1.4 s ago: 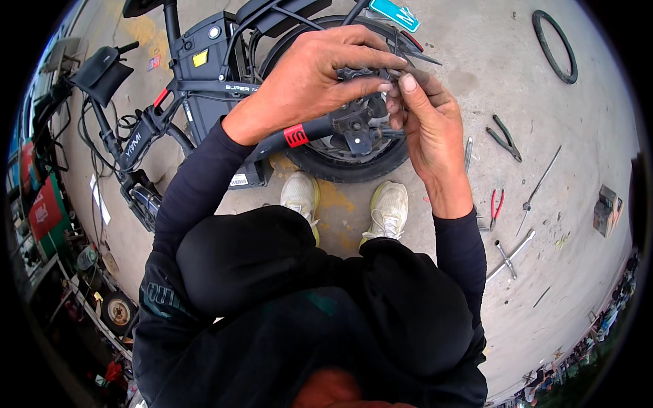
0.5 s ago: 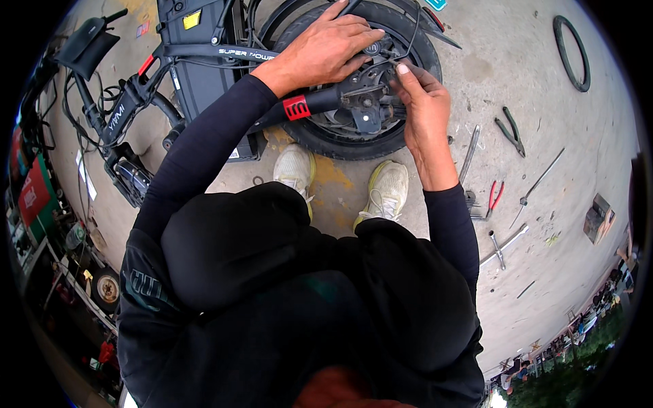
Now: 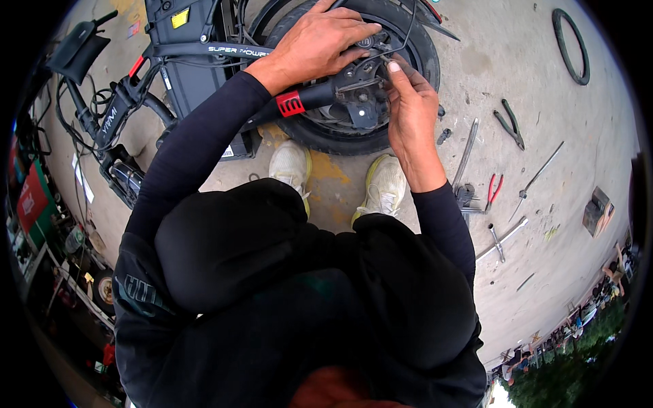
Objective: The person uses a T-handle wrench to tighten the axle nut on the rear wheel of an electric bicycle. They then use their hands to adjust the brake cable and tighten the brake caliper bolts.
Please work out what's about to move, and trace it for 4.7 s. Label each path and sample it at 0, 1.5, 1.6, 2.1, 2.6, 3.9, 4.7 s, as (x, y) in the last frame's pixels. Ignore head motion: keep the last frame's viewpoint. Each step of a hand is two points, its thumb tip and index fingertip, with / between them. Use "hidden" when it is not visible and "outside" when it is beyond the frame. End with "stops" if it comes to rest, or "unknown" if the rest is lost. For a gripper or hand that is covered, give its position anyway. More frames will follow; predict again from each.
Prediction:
left hand: (360, 50)/(378, 23) (362, 51)/(374, 28) (362, 48)/(374, 28) (367, 46)/(366, 38) (368, 55)/(381, 43) (342, 41)/(355, 15) (344, 36)/(356, 16)
right hand: (393, 63)/(388, 57) (390, 70)/(386, 68) (390, 68)/(387, 68) (385, 69)/(393, 66) (390, 73)/(403, 66) (332, 50)/(338, 36) (337, 47)/(347, 38)

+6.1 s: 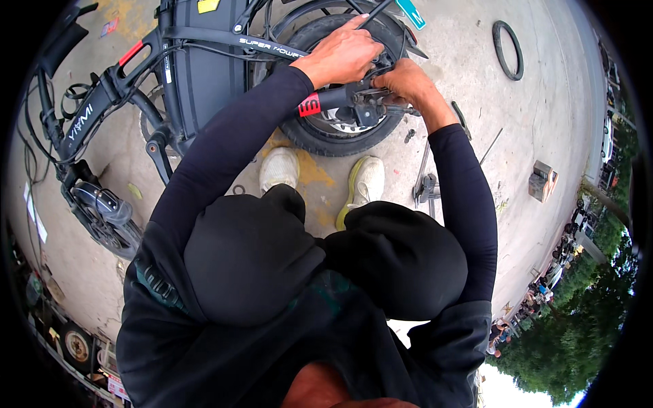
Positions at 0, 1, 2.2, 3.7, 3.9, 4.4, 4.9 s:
right hand: (373, 80)/(384, 85) (371, 78)/(376, 80) (370, 78)/(374, 78) (363, 79)/(367, 80) (374, 80)/(376, 81) (373, 74)/(387, 80) (400, 74)/(402, 78)

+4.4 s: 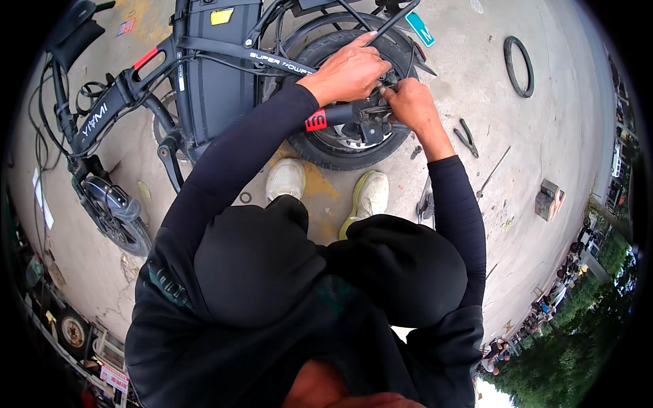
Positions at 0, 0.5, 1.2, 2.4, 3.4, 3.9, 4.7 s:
black L-shaped hex key: (477, 209) (477, 209) (477, 209) (448, 125) (420, 120) (417, 123) (422, 132)
left hand: (373, 81)/(385, 66) (372, 79)/(385, 62) (346, 54)/(368, 41) (415, 91)/(435, 94) (405, 104)/(429, 104) (401, 106)/(427, 106) (401, 106)/(421, 106)
right hand: (382, 90)/(396, 97) (409, 92)/(411, 95) (466, 212)/(472, 210) (455, 129)/(451, 128) (429, 123)/(427, 117) (416, 120)/(418, 111) (419, 127)/(427, 129)

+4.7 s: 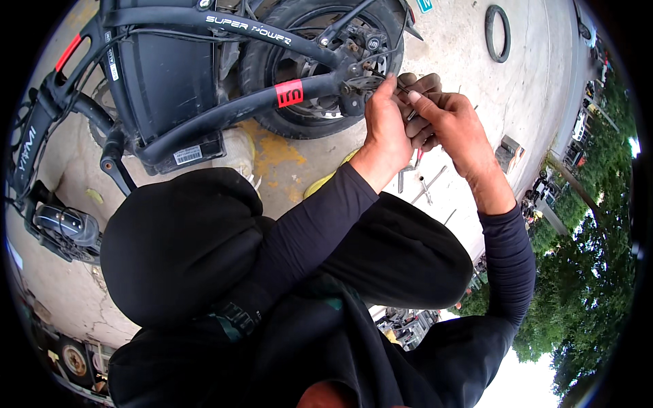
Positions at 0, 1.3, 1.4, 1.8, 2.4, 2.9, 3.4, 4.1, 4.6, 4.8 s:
black L-shaped hex key: (406, 104) (312, 93) (309, 91) (307, 93) (313, 98) (319, 104) (318, 102) (367, 78) (389, 71) (392, 74)
small metal bolt: hidden (388, 68) (387, 68) (383, 66) (374, 65) (377, 62) (377, 63) (370, 63) stops
left hand: (391, 79)/(413, 82) (364, 30)/(354, 20) (347, 45)/(349, 35) (336, 53)/(376, 43) (344, 44)/(378, 37) (342, 46)/(378, 39) (347, 47)/(382, 41) (361, 42)/(364, 36) (373, 69)/(397, 63) (377, 71)/(379, 63)
right hand: (414, 109)/(420, 110) (388, 127)/(391, 107) (385, 126)/(387, 105) (381, 125)/(382, 106) (377, 108)/(381, 100) (386, 112)/(390, 99) (387, 113)/(392, 97) (399, 97)/(411, 97) (417, 77)/(400, 98) (402, 85)/(402, 95)

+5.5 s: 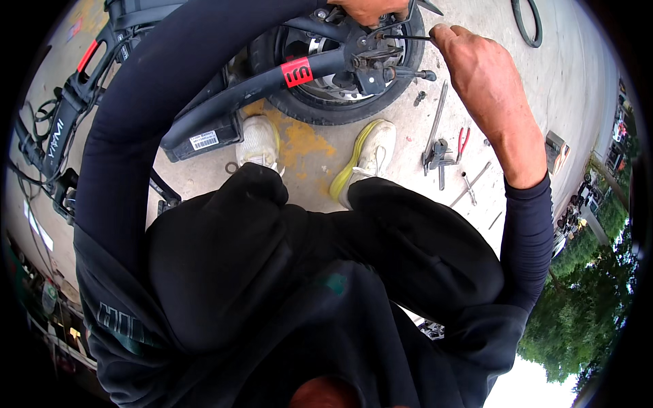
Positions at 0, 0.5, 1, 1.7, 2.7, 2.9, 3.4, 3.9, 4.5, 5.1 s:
black L-shaped hex key: (413, 38) (411, 43) (410, 49) (408, 46) (409, 45) (398, 45) (417, 57) (408, 50) stops
right hand: (448, 46)/(447, 45) (440, 51)/(443, 50) (424, 43)/(419, 39) (431, 61)/(424, 48) (435, 57)/(440, 60) (427, 58)/(431, 58) (416, 71)/(429, 41) (429, 62)/(431, 58) (426, 65)/(433, 55) (424, 59)/(427, 64)

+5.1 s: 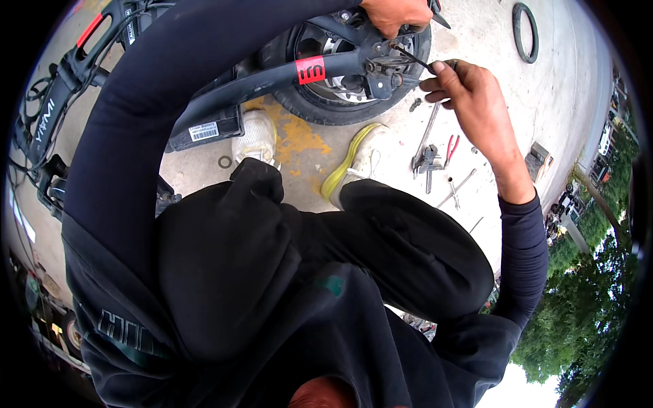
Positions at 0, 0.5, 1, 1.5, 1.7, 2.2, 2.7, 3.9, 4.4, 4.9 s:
right hand: (433, 71)/(433, 75) (434, 67)/(433, 76) (442, 56)/(437, 58) (425, 102)/(449, 62) (433, 83)/(435, 62) (438, 79)/(450, 76) (431, 69)/(443, 66) (441, 76)/(464, 50) (433, 95)/(449, 56) (448, 85)/(464, 50)

